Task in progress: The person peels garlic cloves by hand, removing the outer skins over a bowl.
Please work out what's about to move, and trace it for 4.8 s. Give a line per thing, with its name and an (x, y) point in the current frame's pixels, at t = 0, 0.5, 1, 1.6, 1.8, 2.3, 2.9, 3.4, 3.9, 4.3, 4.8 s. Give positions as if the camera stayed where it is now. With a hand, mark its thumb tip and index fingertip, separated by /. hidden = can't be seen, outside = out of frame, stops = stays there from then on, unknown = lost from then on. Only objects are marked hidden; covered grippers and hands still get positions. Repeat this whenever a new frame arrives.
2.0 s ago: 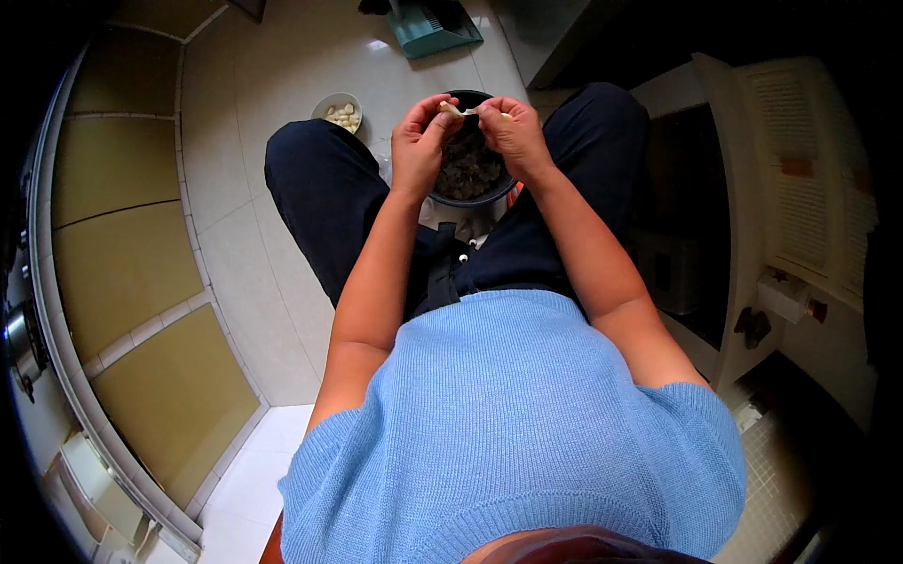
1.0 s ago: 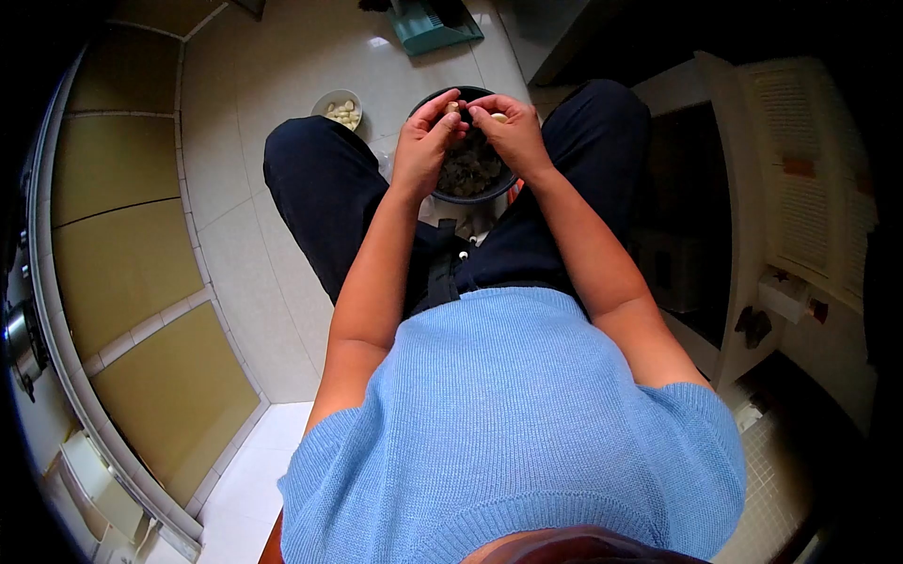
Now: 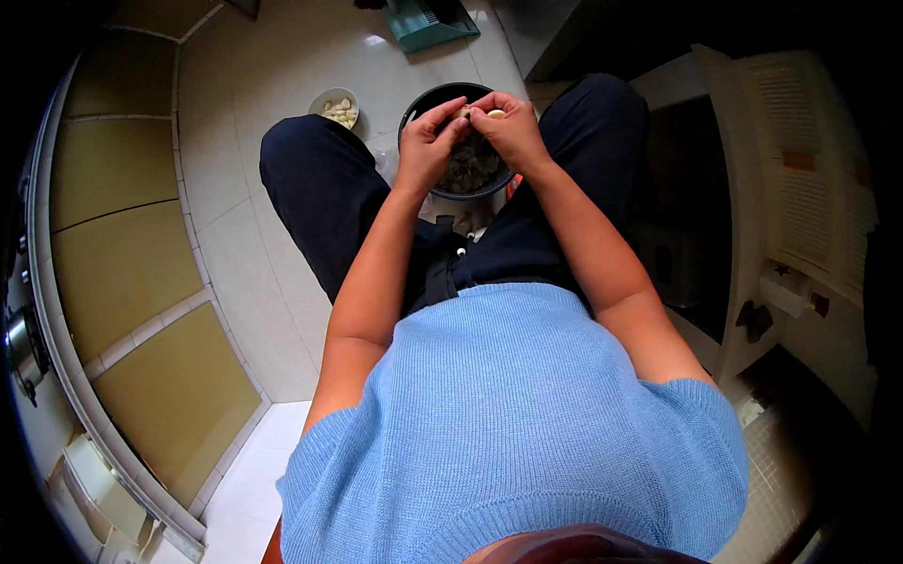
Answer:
garlic clove: (464, 111) (464, 106) (445, 103) (444, 101) (447, 104) (454, 107) (461, 113) (451, 110) (447, 111) (445, 107) (437, 106)
left hand: (466, 121)/(466, 102) (463, 113)/(468, 97) (440, 103)/(446, 89) (445, 105)/(444, 89) (452, 109)/(450, 93) (458, 113)/(456, 96) (458, 109)/(461, 93) (463, 116)/(462, 96) (451, 109)/(453, 97) (443, 104)/(447, 92) (432, 102)/(436, 92)
right hand: (469, 111)/(472, 114) (471, 108)/(477, 110) (472, 110)/(474, 112) (477, 113)/(473, 111) (473, 106)/(468, 103) (470, 107)/(470, 104) (470, 111)/(474, 111) (476, 103)/(477, 106) (485, 100)/(485, 102) (470, 114)/(478, 115) (470, 112)/(476, 115)

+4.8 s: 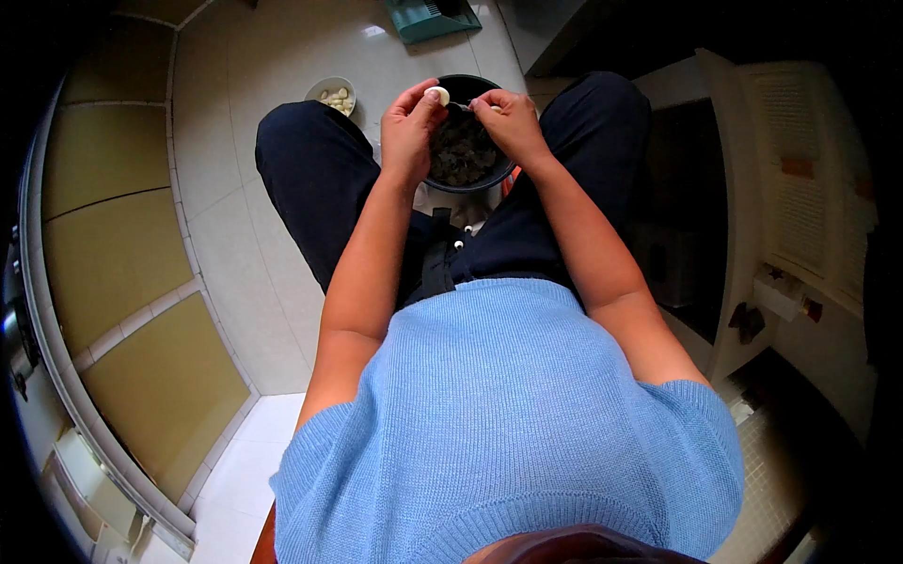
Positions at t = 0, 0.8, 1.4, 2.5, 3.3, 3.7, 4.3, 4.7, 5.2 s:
garlic clove: (439, 96) (456, 96) (462, 94) (461, 105) stops
left hand: (435, 92)/(439, 82) (457, 100)/(459, 85) (458, 99)/(456, 89) (453, 107)/(452, 106) (454, 109)/(453, 107) (452, 109)/(450, 110) (455, 108)/(452, 100) (454, 116)/(443, 112) (444, 107)/(441, 107)
right hand: (472, 104)/(478, 107) (463, 101)/(458, 100) (471, 95)/(465, 96) (465, 107)/(461, 105) stops

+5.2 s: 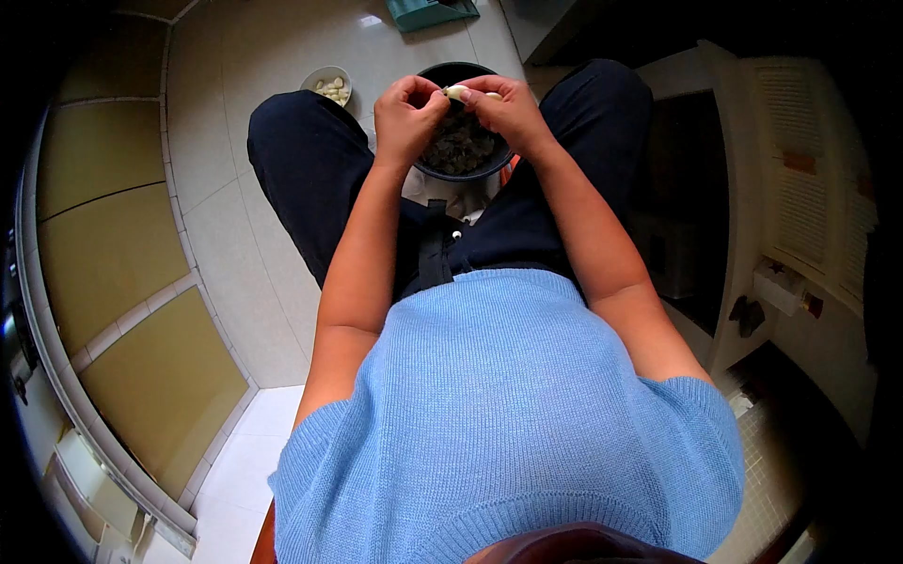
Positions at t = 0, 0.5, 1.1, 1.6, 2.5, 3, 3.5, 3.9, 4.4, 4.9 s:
garlic clove: (456, 92) (458, 89) (457, 87) (457, 93) (458, 91) (461, 86) (479, 71) (474, 74) (470, 77) (466, 78)
left hand: (442, 94)/(438, 94) (445, 86)/(447, 91) (444, 83)/(451, 83) (450, 91)/(449, 88) (448, 88)/(449, 86) (442, 83)/(443, 86) (445, 88)/(445, 82) (461, 90)/(455, 80) (456, 90)/(456, 83) (465, 92)/(460, 83)
right hand: (462, 95)/(459, 92) (465, 90)/(459, 85) (471, 88)/(457, 87) (467, 89)/(454, 89) (470, 87)/(456, 90) (471, 81)/(457, 94) (491, 69)/(474, 72) (488, 72)/(472, 71) (484, 74)/(462, 74) (481, 76)/(466, 79)

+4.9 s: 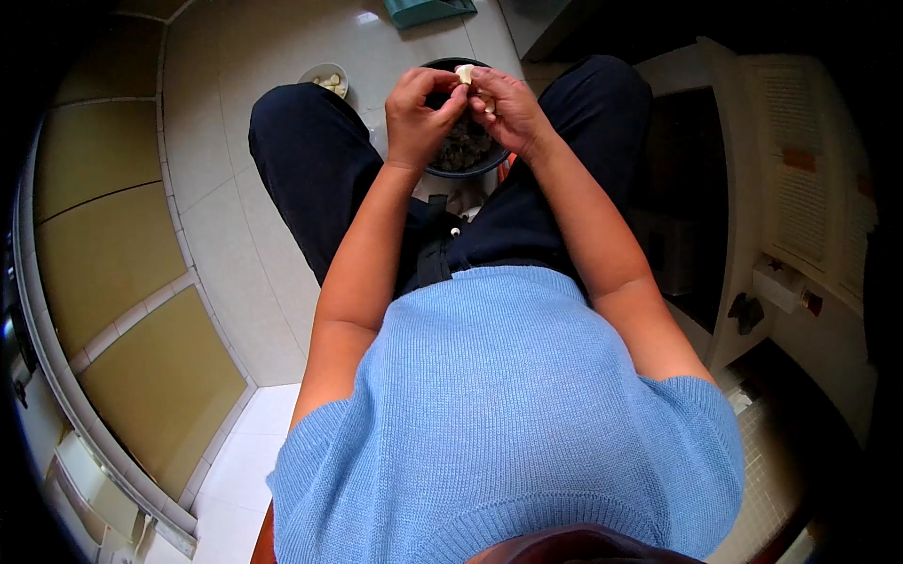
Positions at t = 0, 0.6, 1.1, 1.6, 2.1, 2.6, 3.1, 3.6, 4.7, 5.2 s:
garlic clove: (464, 73) (462, 77) (456, 84) (456, 90) (454, 90) (453, 89) (453, 84) (456, 89) (456, 88) (480, 73)
left hand: (463, 88)/(458, 79) (459, 88)/(455, 79) (449, 85)/(447, 82) (453, 91)/(448, 89) (451, 89)/(449, 89) (449, 88)/(444, 90) (445, 82)/(448, 82) (452, 94)/(445, 92) (452, 88)/(451, 90) (444, 89)/(443, 94)
right hand: (479, 71)/(464, 74) (473, 78)/(453, 69) (463, 86)/(449, 76) (463, 91)/(449, 82) (460, 92)/(447, 84) (458, 91)/(445, 81) (461, 87)/(447, 77) (460, 90)/(451, 80) (464, 85)/(450, 82) (498, 59)/(473, 64)

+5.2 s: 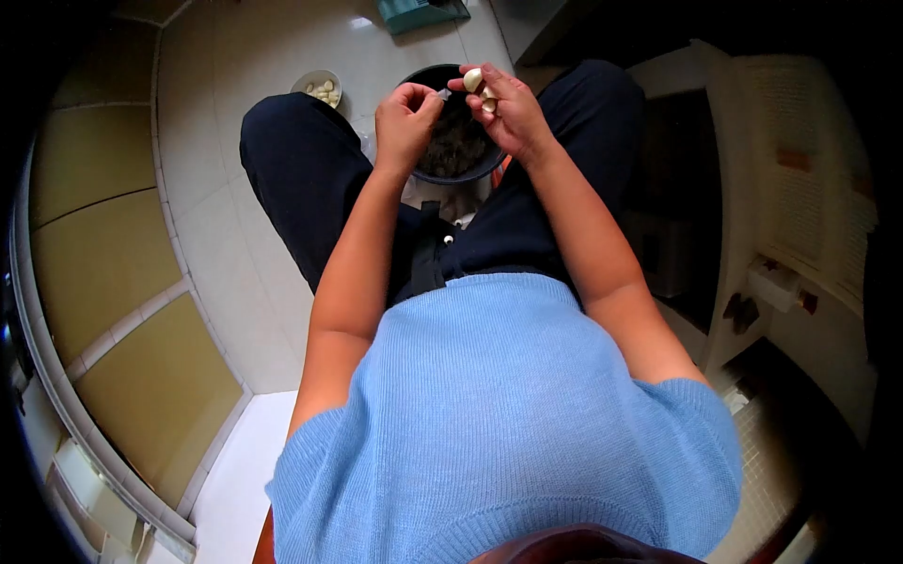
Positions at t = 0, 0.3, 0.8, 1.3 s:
garlic clove: (473, 79) (472, 78) (457, 84) (445, 96)
handful of peeled garlic cloves: (488, 100) (490, 99) (480, 104) (471, 112)
left hand: (436, 96)/(435, 101) (442, 99)/(437, 103) (453, 91)/(450, 90) (451, 99)/(444, 105)
right hand: (490, 65)/(465, 70) (490, 64)/(467, 67) (477, 76)/(456, 75) (458, 88)/(442, 89)

